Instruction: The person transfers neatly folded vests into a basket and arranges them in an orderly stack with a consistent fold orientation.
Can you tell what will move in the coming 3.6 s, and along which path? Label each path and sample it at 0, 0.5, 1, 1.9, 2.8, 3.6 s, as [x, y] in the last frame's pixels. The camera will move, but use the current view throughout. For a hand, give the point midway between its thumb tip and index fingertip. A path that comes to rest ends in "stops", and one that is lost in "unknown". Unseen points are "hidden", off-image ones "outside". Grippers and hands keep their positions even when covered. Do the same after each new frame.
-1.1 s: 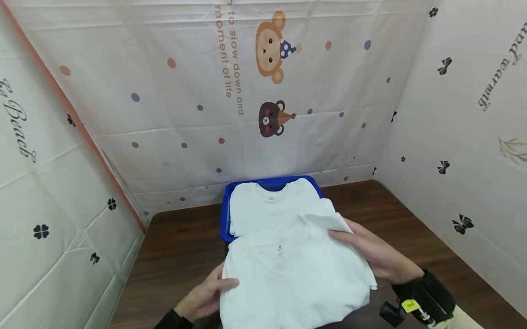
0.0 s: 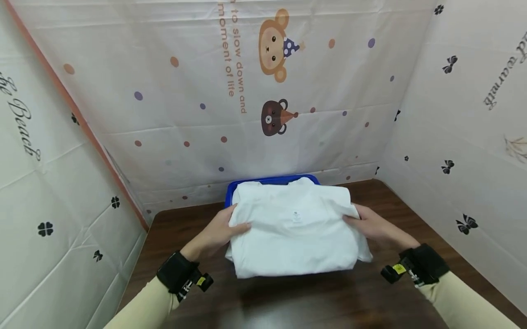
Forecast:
folded white vest: [296, 230] [284, 204] [278, 198] [276, 198] [276, 204] [277, 205]
left hand: [252, 219] [242, 199] [233, 189] [233, 189] [236, 194] [239, 205]
right hand: [344, 213] [335, 178] [325, 173] [309, 165] [313, 178] [317, 192]

